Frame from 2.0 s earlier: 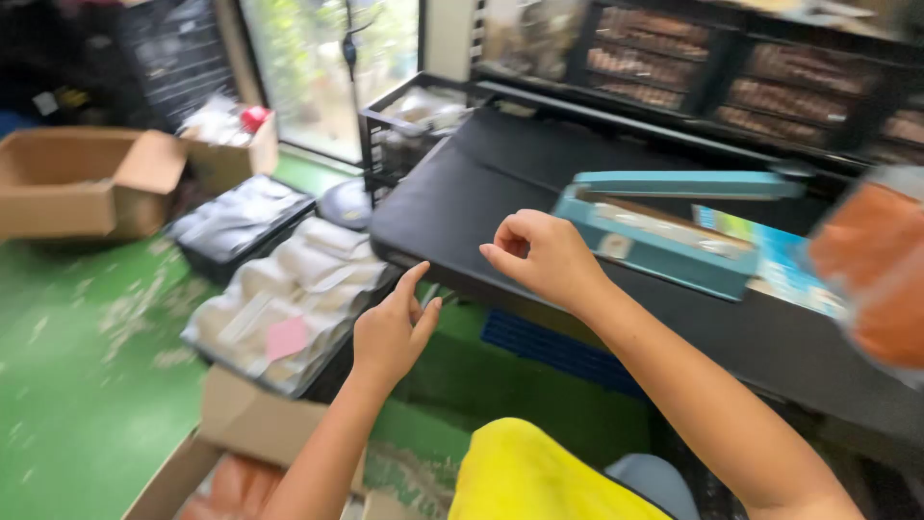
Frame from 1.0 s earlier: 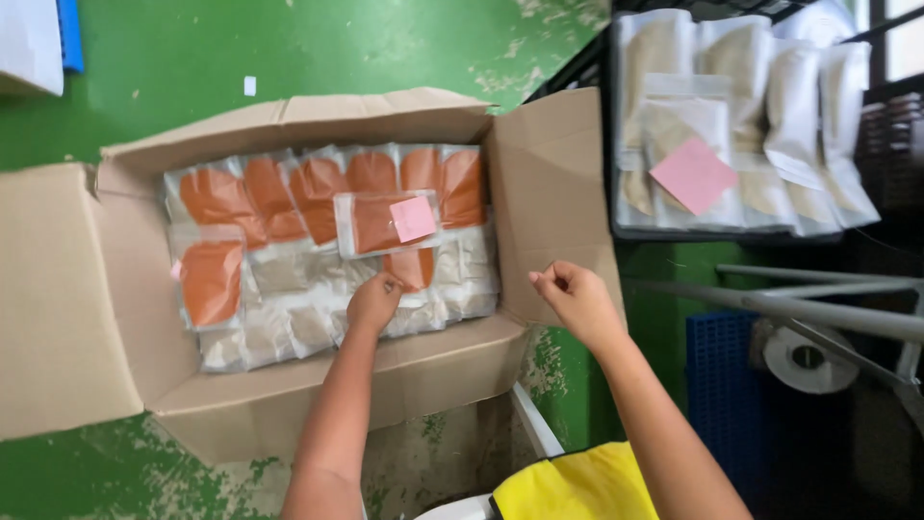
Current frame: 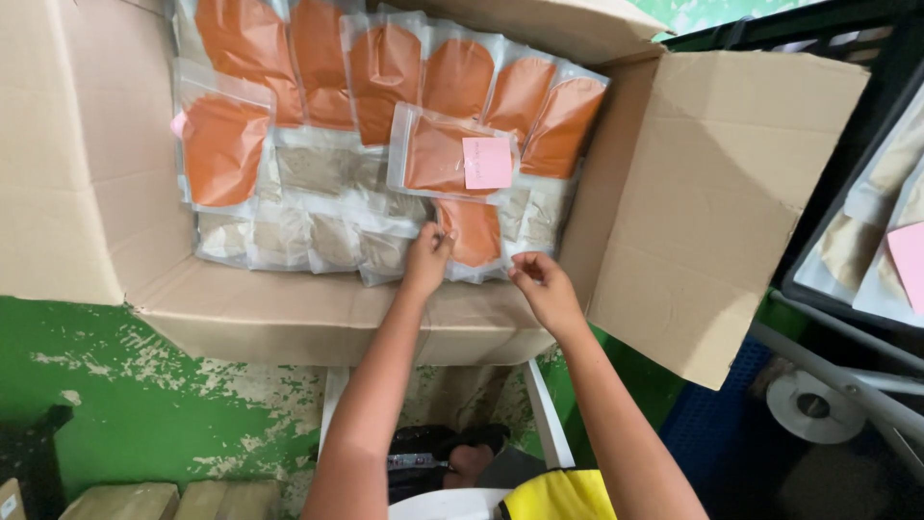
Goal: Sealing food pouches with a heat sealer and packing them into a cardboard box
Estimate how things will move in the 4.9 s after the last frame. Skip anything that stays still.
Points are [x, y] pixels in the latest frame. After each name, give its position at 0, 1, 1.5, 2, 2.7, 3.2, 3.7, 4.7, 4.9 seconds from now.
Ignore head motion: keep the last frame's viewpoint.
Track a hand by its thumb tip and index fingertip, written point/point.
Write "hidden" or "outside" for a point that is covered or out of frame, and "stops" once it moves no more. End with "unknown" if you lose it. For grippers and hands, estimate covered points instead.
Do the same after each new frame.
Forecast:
clear pouch of orange powder: [471, 234] [678, 509] outside outside outside outside outside outside outside
yellow cloth with black trim: [560, 498] [560, 498] [560, 498] [490, 515] [520, 484] [517, 468] [527, 483] [534, 493] [530, 490]
left hand: [452, 235]/[446, 238] [575, 325]/[574, 331] outside outside outside outside outside outside outside
right hand: [512, 273]/[514, 260] outside/[674, 441] outside outside outside outside outside outside outside

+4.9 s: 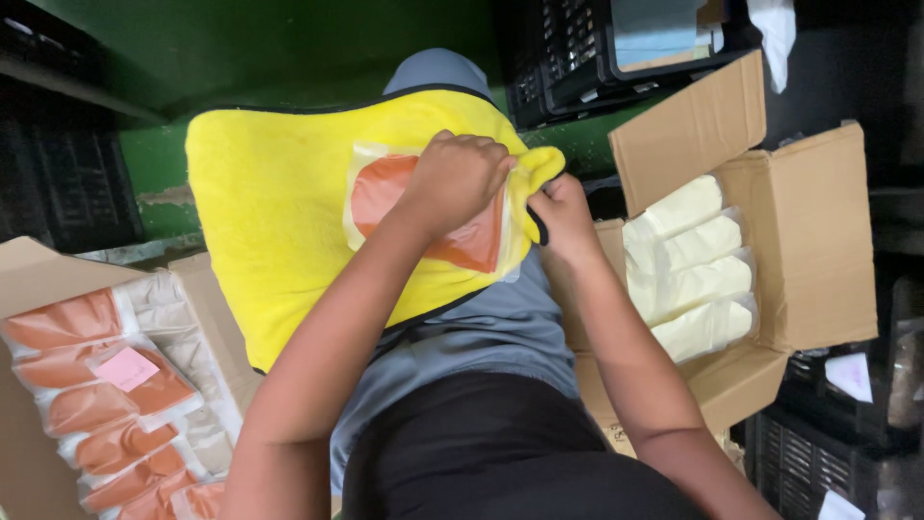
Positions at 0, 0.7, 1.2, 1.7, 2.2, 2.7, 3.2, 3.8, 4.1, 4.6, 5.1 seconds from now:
clear pouch of orange powder: [436, 209] [435, 206] [390, 152] [438, 195] [437, 194] [434, 211] [424, 180] [411, 228] [385, 258] outside outside
yellow cloth with black trim: [358, 224] [356, 226] [355, 221] [362, 221] [359, 221] [360, 221] [373, 230] [360, 309] stops
left hand: [511, 157]/[501, 169] [505, 151]/[494, 163] [510, 175]/[512, 159] [507, 223]/[511, 214] [501, 154]/[493, 135] [500, 153]/[496, 156] [482, 120]/[475, 127] [406, 227]/[386, 221] [401, 257]/[380, 175] [337, 48]/outside outside
right hand: [530, 194]/[517, 186] [506, 226]/[503, 206] [514, 200]/[518, 196] [521, 191]/[516, 176] [537, 162]/[515, 154] [512, 158]/[518, 171] [559, 228]/[562, 206] [454, 208]/[448, 206] [424, 221]/[411, 226] unknown

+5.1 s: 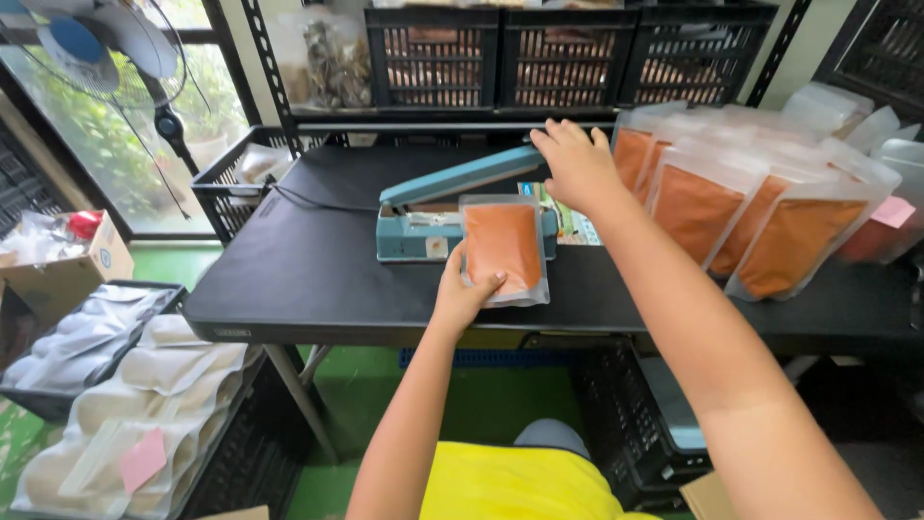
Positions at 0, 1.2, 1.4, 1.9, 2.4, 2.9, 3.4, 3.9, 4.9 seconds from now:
clear pouch of orange powder: [504, 250] [485, 258] [483, 257] [483, 257] [482, 256] [483, 257] [482, 256] [504, 262] [789, 234]
left hand: [510, 272]/[470, 237] [494, 280]/[455, 246] [494, 280]/[455, 247] [494, 280]/[455, 247] [492, 279]/[454, 246] [493, 279]/[454, 244] [493, 279]/[454, 245] [505, 307]/[471, 254] [766, 343]/[760, 289]
right hand: [547, 184]/[532, 135] [549, 224]/[537, 181] [550, 220]/[535, 180] [558, 209]/[534, 187] [557, 201]/[545, 200] [556, 202]/[539, 189] [550, 200]/[539, 193] [522, 176]/[520, 142] [813, 201]/[802, 195]

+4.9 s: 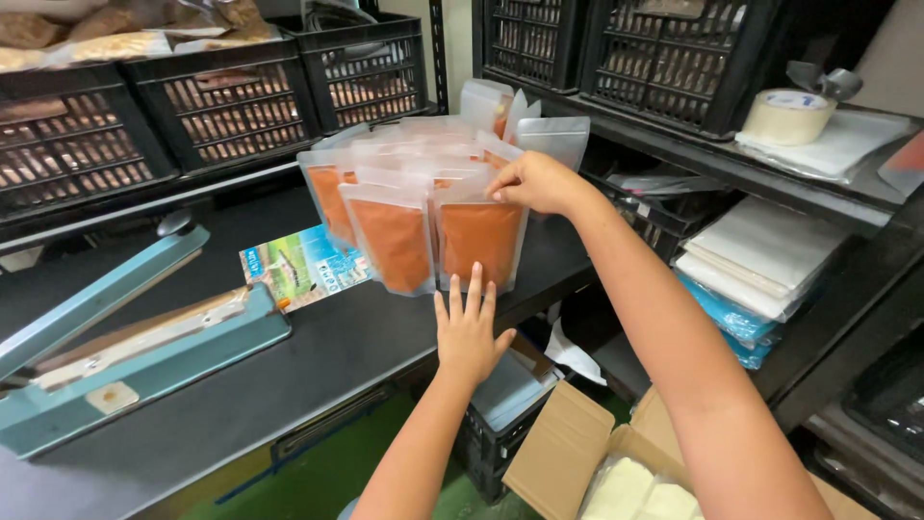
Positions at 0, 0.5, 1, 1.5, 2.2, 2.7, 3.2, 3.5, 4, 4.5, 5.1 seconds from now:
clear pouch of orange powder: [479, 240] [477, 232] [469, 243] [437, 269] hidden hidden hidden hidden hidden hidden hidden
left hand: [512, 334]/[490, 287] [523, 328]/[499, 283] [498, 346]/[474, 293] [298, 439]/[259, 399] outside outside outside outside outside outside outside
right hand: [492, 198]/[484, 194] [499, 196]/[490, 179] [480, 188]/[462, 171] [231, 371]/[205, 363] outside outside outside outside outside outside outside

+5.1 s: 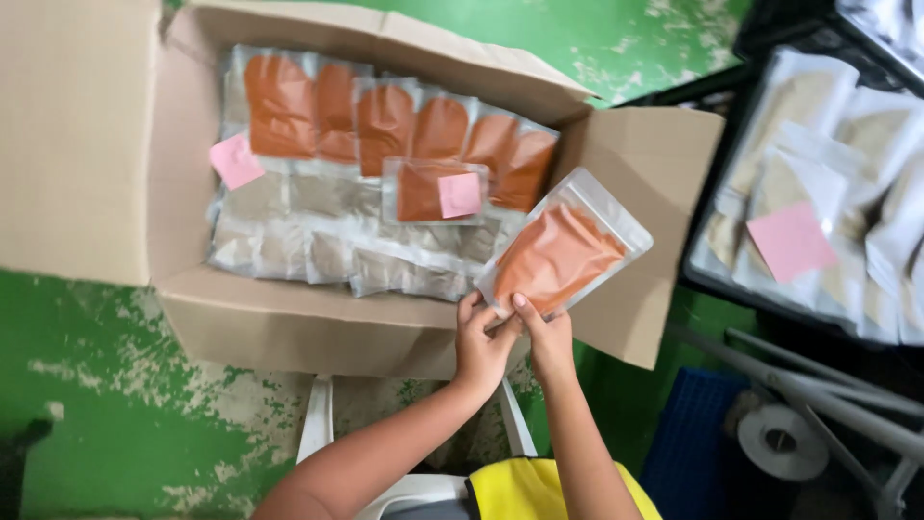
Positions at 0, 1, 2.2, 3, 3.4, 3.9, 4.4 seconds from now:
clear pouch of orange powder: [563, 251] outside outside outside outside outside outside
yellow cloth with black trim: [556, 493] [556, 493] [486, 468] [497, 469] [500, 465] [512, 508] outside
left hand: [520, 314]/[510, 311] outside outside outside outside outside outside
right hand: [517, 297]/[524, 285] outside outside outside outside outside outside

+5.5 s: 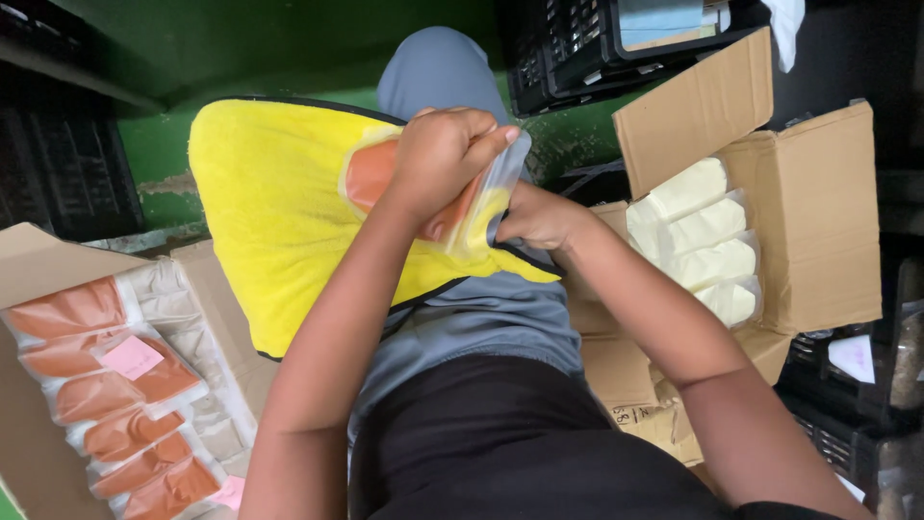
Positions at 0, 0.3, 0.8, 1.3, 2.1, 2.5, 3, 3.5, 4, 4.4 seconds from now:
clear pouch of orange powder: [436, 185] [432, 193] [428, 188] [420, 186] [432, 161] [419, 196] [419, 149] [451, 169] [400, 52] outside
yellow cloth with black trim: [346, 224] [347, 224] [358, 218] [357, 218] [370, 220] stops
left hand: [515, 134]/[480, 155] [515, 148]/[480, 162] [516, 139]/[494, 157] [496, 124]/[480, 142] [454, 137]/[448, 145] [417, 249]/[411, 173] [436, 260]/[429, 218] [452, 263]/[428, 236] [446, 195]/[407, 130] outside
right hand: [474, 244]/[457, 203] [475, 255]/[457, 227] [520, 214]/[519, 166] [501, 149]/[507, 135] [491, 195]/[500, 108] [452, 147]/[443, 148] [442, 215]/[439, 160] [447, 230]/[450, 170] [431, 93]/outside unknown

